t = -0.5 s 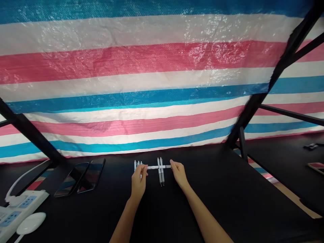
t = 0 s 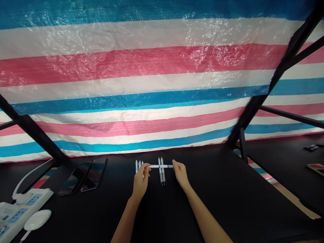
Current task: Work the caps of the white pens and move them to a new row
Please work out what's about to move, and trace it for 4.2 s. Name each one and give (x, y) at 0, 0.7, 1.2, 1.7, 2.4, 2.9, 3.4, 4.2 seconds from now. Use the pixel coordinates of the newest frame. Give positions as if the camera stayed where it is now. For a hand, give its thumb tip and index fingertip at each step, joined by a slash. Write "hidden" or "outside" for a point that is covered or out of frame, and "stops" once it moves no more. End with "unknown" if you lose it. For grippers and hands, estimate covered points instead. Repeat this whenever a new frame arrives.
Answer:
white pen: (158, 166) (157, 167) (158, 167) (156, 167) (145, 164) (146, 167) (148, 167) (152, 168)
left hand: (148, 168)/(150, 166) (147, 168)/(149, 168) (148, 169)/(149, 169) (145, 166)/(148, 174) (134, 163)/(138, 173) (137, 165)/(141, 174) (139, 165)/(143, 173) (142, 166)/(145, 171)
right hand: (173, 160)/(178, 170) (172, 161)/(177, 171) (173, 160)/(178, 171) (171, 160)/(173, 171) (177, 157)/(175, 160) (175, 159)/(173, 161) (174, 159)/(171, 161) (166, 168)/(165, 166)

